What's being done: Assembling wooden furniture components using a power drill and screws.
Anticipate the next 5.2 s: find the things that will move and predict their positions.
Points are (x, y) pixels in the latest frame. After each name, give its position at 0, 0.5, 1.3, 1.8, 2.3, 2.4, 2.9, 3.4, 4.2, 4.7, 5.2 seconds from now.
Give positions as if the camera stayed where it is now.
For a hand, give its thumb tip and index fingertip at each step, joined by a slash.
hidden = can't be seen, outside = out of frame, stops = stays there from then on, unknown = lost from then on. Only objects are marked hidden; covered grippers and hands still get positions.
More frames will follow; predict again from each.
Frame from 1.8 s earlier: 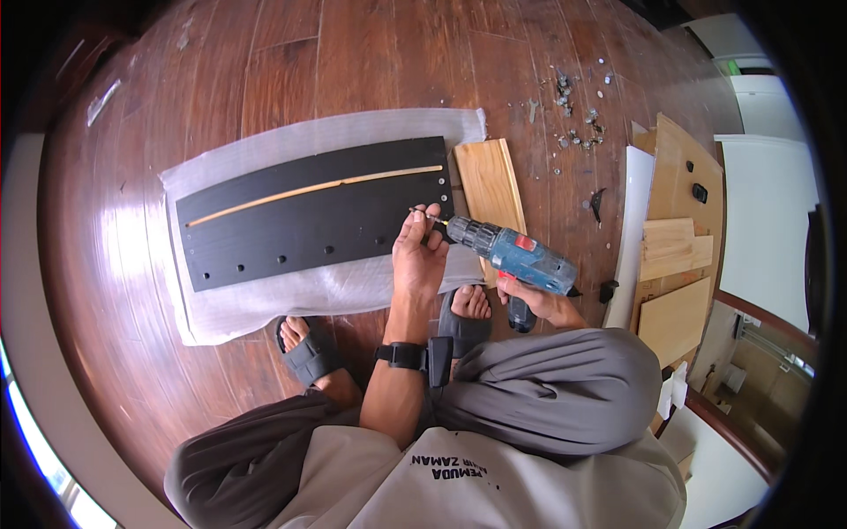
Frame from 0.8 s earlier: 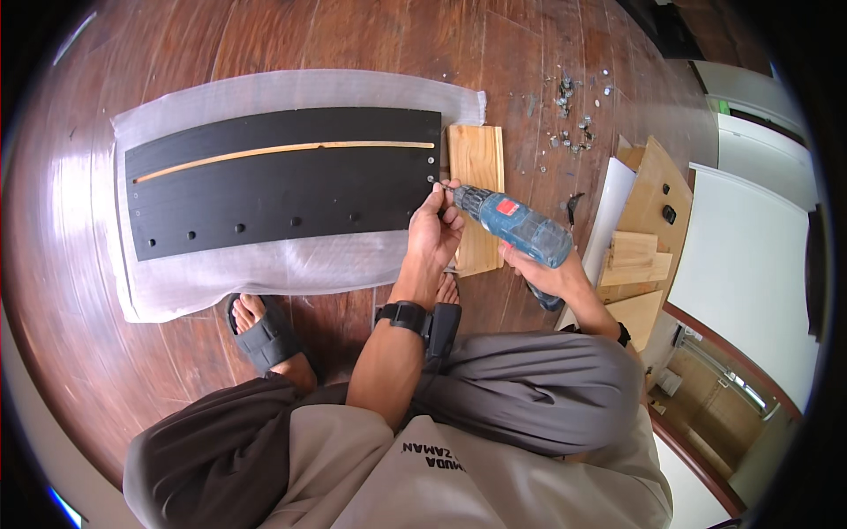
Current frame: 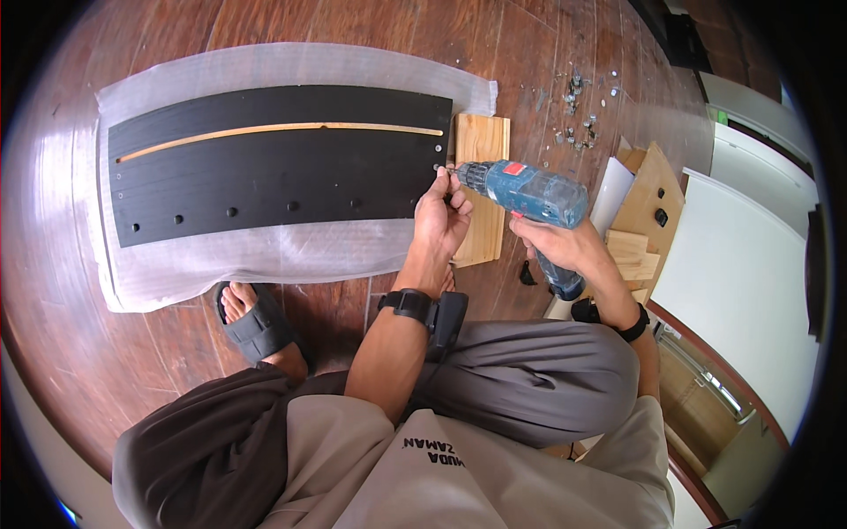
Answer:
blue cordless drill: (532, 194) (532, 189) (493, 182) (512, 174) (506, 204) (504, 209) (555, 255) (556, 246) (547, 193) (542, 178) (532, 168)
metal screw: hidden hidden hidden hidden hidden hidden (458, 170) (461, 171) (459, 159) (451, 152) (447, 153)
left hand: (440, 169)/(452, 168) (446, 186)/(459, 188) (433, 182)/(446, 190) (440, 178)/(456, 179) (473, 211)/(481, 214) (479, 210)/(484, 219) (440, 156)/(460, 167) (441, 156)/(462, 166) (450, 156)/(463, 148) (447, 152)/(461, 145) (448, 159)/(466, 164)
right hand: (514, 224)/(516, 217) (515, 219)/(517, 214) (492, 209)/(498, 189) (491, 205)/(494, 191) (513, 266)/(515, 253) (505, 269)/(507, 257) (520, 263)/(522, 257) (524, 261)/(523, 258) (525, 218)/(532, 208) (523, 203)/(524, 191) (523, 195)/(521, 183)

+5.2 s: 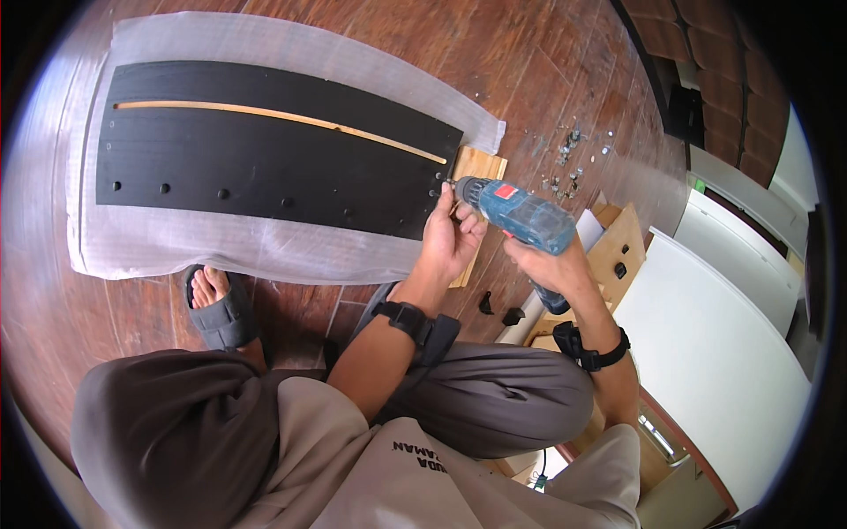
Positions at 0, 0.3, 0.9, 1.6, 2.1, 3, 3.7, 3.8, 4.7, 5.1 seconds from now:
blue cordless drill: (524, 216) (527, 216) (614, 174) (169, 193) (146, 157) (83, 107) (74, 123) (75, 122) (181, 116) (194, 123)
metal screw: hidden hidden hidden (111, 178) (122, 153) (112, 142) stops
left hand: (444, 186)/(460, 195) (437, 221)/(448, 222) unknown
right hand: (511, 239)/(510, 226) (513, 236)/(516, 222) (591, 218)/(588, 189) (174, 251)/(170, 228) (146, 199)/(157, 179) (84, 149)/(106, 119) (77, 156)/(90, 127) (78, 156)/(91, 127) (176, 194)/(183, 170) (187, 200)/(191, 174)

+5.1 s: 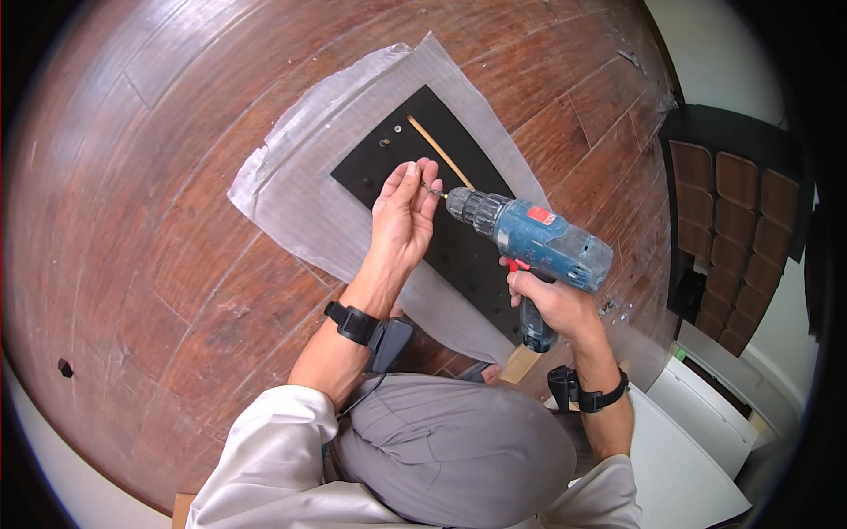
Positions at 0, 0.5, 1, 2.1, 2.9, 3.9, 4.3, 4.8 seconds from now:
blue cordless drill: (547, 243) (545, 236) (507, 161) (462, 98) (463, 99) (610, 398) (505, 416) (501, 419)
metal screw: (430, 189) (436, 180) (416, 134) (408, 129) (406, 128) hidden hidden hidden
left hand: (409, 169)/(409, 166) (411, 161)/(418, 159) (409, 135)/(421, 124) (402, 130)/(415, 121) (425, 164)/(445, 157) (201, 195)/(214, 184) (556, 40)/(524, 13) (475, 324)/(471, 313)
right hand: (513, 275)/(505, 256) (513, 265)/(508, 251) (499, 201)/(495, 188) (483, 148)/(487, 149) (477, 142)/(482, 137) (586, 412)/(599, 405) (458, 417)/(473, 413) (461, 410)/(474, 404)

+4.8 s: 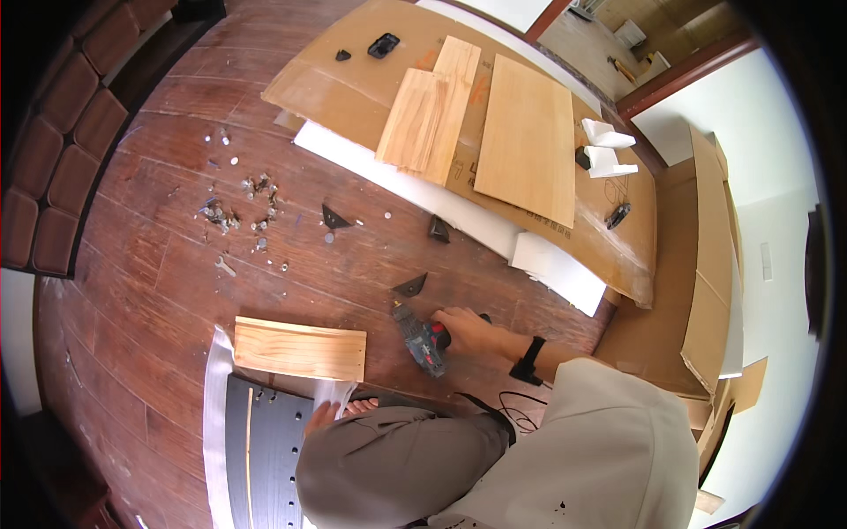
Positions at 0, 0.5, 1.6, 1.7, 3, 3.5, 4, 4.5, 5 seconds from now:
light wooden board with two holes: (300, 349) (303, 339) (247, 446) (254, 456) (242, 490) (255, 461) (252, 450) (235, 455) (231, 451)
left hand: (328, 415)/(325, 406) (333, 365)/(341, 363) (224, 486)/(265, 432) (225, 489)/(260, 443) (283, 445)/(243, 440) (292, 425)/(272, 416) (295, 404)/(278, 401) (271, 433)/(249, 425) (275, 425)/(249, 416)
right hand: (448, 340)/(437, 319) (348, 303)/(357, 305) (224, 357)/(216, 332) (235, 363)/(237, 351) (298, 406)/(284, 393) (303, 401)/(298, 397) (306, 399)/(300, 397) (300, 408)/(295, 404) (300, 405)/(295, 403)

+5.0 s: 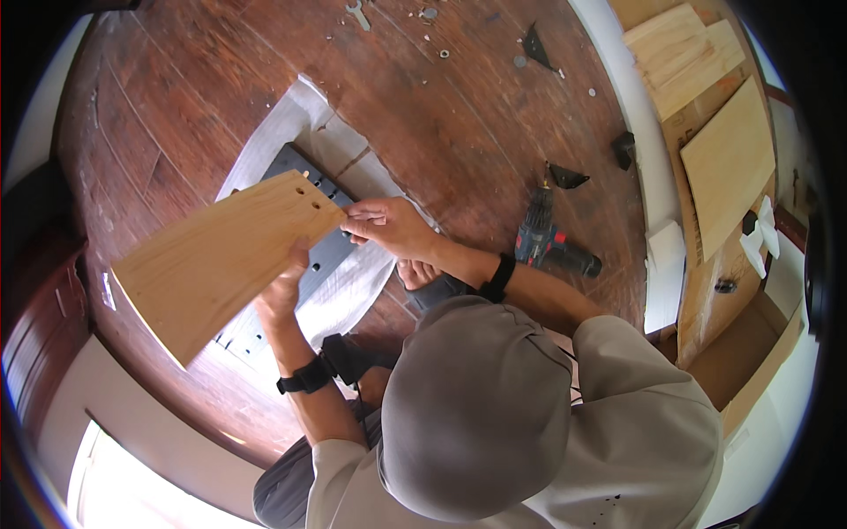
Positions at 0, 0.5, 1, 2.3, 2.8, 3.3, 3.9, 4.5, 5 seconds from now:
light wooden board with two holes: (232, 258) (222, 239) (225, 234) (243, 248) (247, 248) (250, 255) (275, 254) (267, 272) (269, 242)
left hand: (305, 243)/(276, 216) (300, 212)/(281, 197) (300, 218)/(281, 201) (303, 242)/(277, 219) (301, 236)/(278, 219) (283, 257)/(257, 238) (271, 286)/(273, 263) (290, 274)/(275, 264) (314, 228)/(298, 228)
right hand: (347, 224)/(340, 217) (350, 223)/(342, 205) (343, 227)/(339, 208) (330, 205)/(324, 215) (331, 205)/(324, 196) (330, 209)/(325, 200) (329, 218)/(324, 206) (335, 217)/(325, 209) (359, 192)/(348, 177)

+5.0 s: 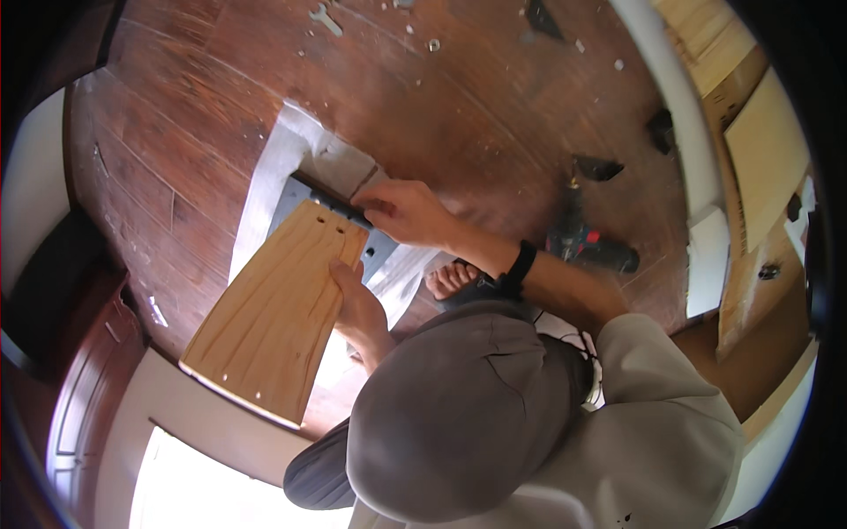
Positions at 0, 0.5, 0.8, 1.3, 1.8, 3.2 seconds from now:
light wooden board with two holes: (282, 307) (271, 328) (265, 340) stops
left hand: (330, 261)/(318, 257) (350, 231)/(346, 227) (343, 295)/(327, 297) (334, 306)/(331, 301) (412, 307)/(410, 303) (421, 112)/(440, 113)
right hand: (370, 212)/(357, 198) (395, 144)/(387, 136) (399, 224)/(380, 216) (413, 217)/(399, 204) outside (450, 116)/(451, 104)

